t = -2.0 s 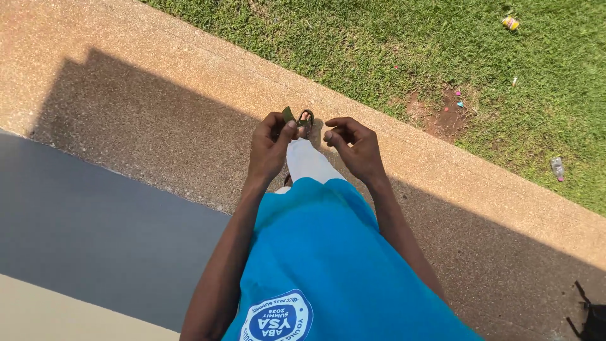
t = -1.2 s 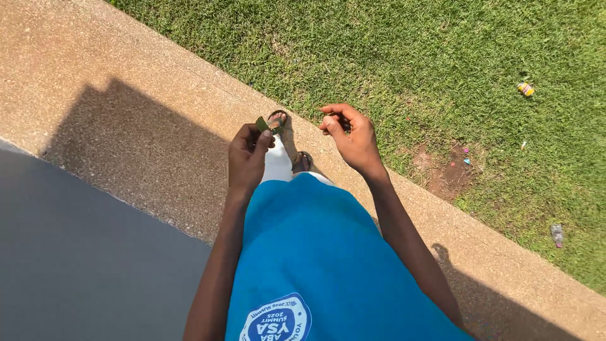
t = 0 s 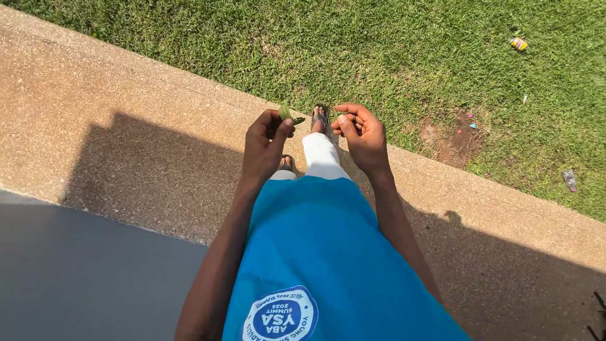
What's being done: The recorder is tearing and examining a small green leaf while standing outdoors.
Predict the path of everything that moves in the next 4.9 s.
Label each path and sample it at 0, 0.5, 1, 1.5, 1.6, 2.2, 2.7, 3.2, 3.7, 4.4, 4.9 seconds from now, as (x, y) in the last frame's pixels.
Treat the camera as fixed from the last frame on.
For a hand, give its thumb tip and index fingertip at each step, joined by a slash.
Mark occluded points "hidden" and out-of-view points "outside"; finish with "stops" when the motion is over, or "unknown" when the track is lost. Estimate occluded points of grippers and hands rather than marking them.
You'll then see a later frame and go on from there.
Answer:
small green leaf: (286, 114) (278, 110) (278, 102) (280, 104) (284, 102) (292, 106) (308, 110) (287, 108) (277, 111) (350, 109) (344, 109)
left hand: (289, 123)/(289, 125) (280, 114)/(282, 114) (283, 108)/(284, 108) (282, 110)/(283, 111) (285, 108)/(286, 111) (296, 115)/(296, 116) (310, 117)/(308, 122) (291, 115)/(291, 115) (280, 118)/(281, 118) (350, 120)/(348, 121) (347, 116)/(347, 117)
right hand: (341, 121)/(338, 111) (343, 108)/(339, 99) (334, 114)/(331, 104) (352, 120)/(349, 111) (349, 120)/(346, 112) (356, 118)/(352, 109) (365, 129)/(363, 119) (346, 115)/(343, 106) (329, 125)/(326, 115) (390, 136)/(386, 125) (402, 118)/(398, 109)

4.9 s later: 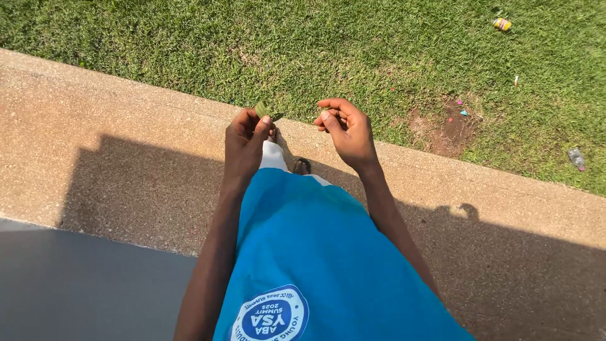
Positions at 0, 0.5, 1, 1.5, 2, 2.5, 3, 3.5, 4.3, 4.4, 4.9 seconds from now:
small green leaf: (263, 111) (278, 109) (264, 122) (279, 115) (292, 113) (280, 120) (303, 117) (312, 152) (371, 220) (384, 224) (447, 238)
left hand: (268, 118)/(270, 119) (283, 115)/(284, 117) (269, 130)/(270, 131) (285, 123)/(285, 124) (295, 122)/(292, 124) (284, 129)/(284, 131) (304, 126)/(307, 127) (308, 157)/(309, 152) (369, 213)/(369, 214) (381, 216)/(381, 217) (443, 228)/(441, 231)
right hand: (324, 113)/(320, 104) (336, 111)/(331, 102) (327, 115)/(322, 106) (336, 113)/(332, 104) (346, 115)/(341, 105) (336, 112)/(330, 103) (334, 123)/(327, 115) (318, 149)/(316, 142) (380, 218)/(377, 213) (392, 222)/(389, 217) (458, 239)/(454, 234)

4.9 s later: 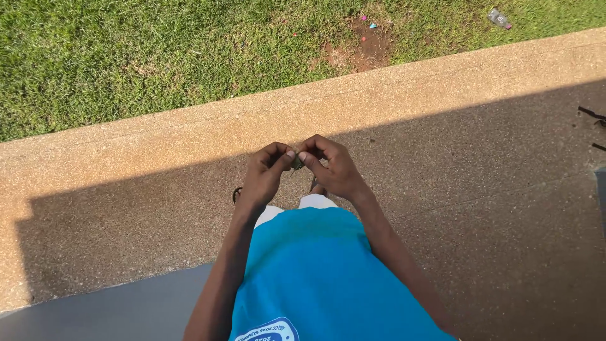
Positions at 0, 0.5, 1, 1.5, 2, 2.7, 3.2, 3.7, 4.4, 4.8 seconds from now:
small green leaf: (297, 161) (327, 157) (324, 153) (313, 144) (311, 145) (321, 137) (348, 134) (357, 135) (364, 125) (299, 130)
left hand: (291, 153)/(295, 157) (321, 152)/(320, 156) (320, 144)/(322, 150) (311, 147)/(311, 148) (308, 151)/(307, 151) (318, 138)/(321, 143) (346, 144)/(343, 141) (354, 143)/(353, 144) (361, 132)/(359, 133) (300, 130)/(296, 136)
right hand: (301, 157)/(300, 154) (330, 157)/(327, 152) (330, 153)/(328, 148) (320, 149)/(318, 143) (314, 153)/(314, 149) (330, 143)/(328, 138) (355, 141)/(353, 136) (368, 142)/(367, 140) (380, 126)/(376, 123) (341, 117)/(338, 119)

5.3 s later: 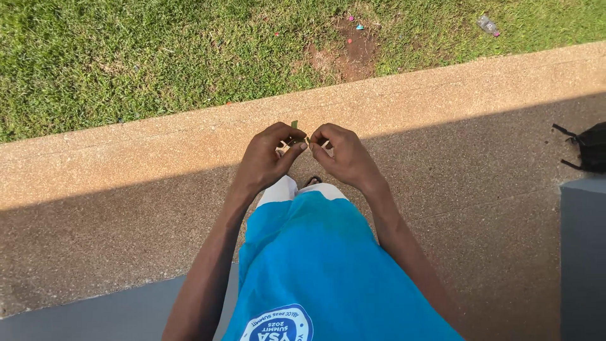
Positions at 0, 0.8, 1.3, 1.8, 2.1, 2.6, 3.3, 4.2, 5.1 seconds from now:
small green leaf: (296, 134) (293, 136) (289, 140) (279, 140) (262, 132) (226, 113) (192, 168) (285, 126) (304, 144)
left hand: (302, 143)/(303, 138) (295, 138)/(296, 137) (298, 147)/(295, 146) (286, 145)/(282, 144) (266, 133)/(265, 131) (222, 108)/(226, 106) (194, 168)/(198, 164) (285, 130)/(285, 127) (311, 154)/(307, 151)
right hand: (312, 146)/(315, 144) (313, 137)/(313, 135) (303, 150)/(304, 144) (294, 143)/(294, 141) (287, 123)/(286, 121) (244, 101)/(242, 97) (282, 60)/(280, 54) (293, 135)/(291, 124) (316, 157)/(316, 152)

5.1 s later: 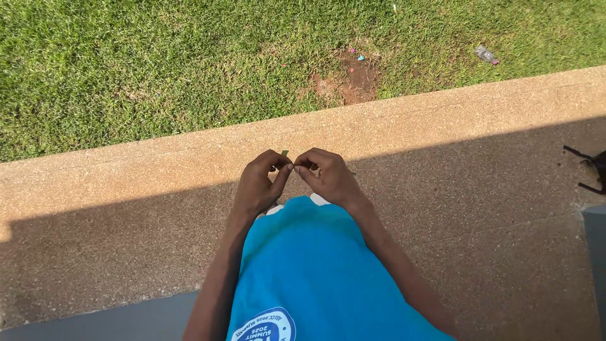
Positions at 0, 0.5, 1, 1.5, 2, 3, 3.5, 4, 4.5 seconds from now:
small green leaf: (285, 157) (291, 161) (293, 155) (299, 158) (297, 158) (277, 138) (238, 153) (255, 178) (288, 147)
left hand: (291, 167)/(288, 164) (295, 168)/(292, 165) (295, 157)/(295, 155) (297, 158)/(300, 154) (298, 158)/(300, 156) (276, 141)/(280, 132) (238, 160)/(238, 148) (250, 180)/(246, 166) (289, 153)/(276, 131)
right hand: (296, 169)/(297, 165) (301, 172)/(302, 167) (303, 161)/(302, 157) (306, 159)/(305, 155) (304, 158)/(302, 153) (301, 129)/(303, 128) (276, 53)/(276, 43) (293, 129)/(289, 127) (310, 142)/(302, 139)

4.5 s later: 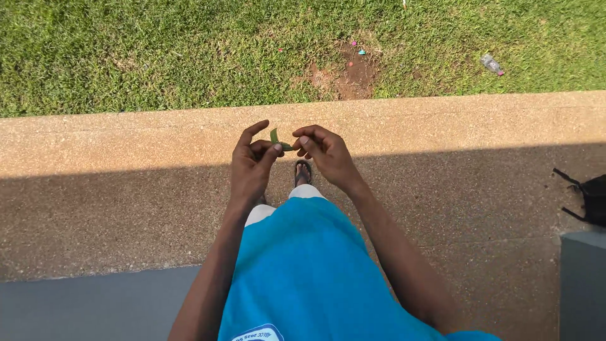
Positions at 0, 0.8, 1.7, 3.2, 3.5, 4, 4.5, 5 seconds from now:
small green leaf: (279, 142) (278, 156) (269, 163) (264, 175) (263, 175) (263, 169) stops
left hand: (279, 149)/(269, 124) (275, 164)/(271, 142) (263, 168)/(258, 148) (260, 169)/(265, 171) stops
right hand: (302, 141)/(295, 136) (284, 165)/(282, 158) (279, 165)/(271, 162) (266, 174)/(266, 167) (264, 173)/(264, 167) (266, 170)/(266, 164) stops

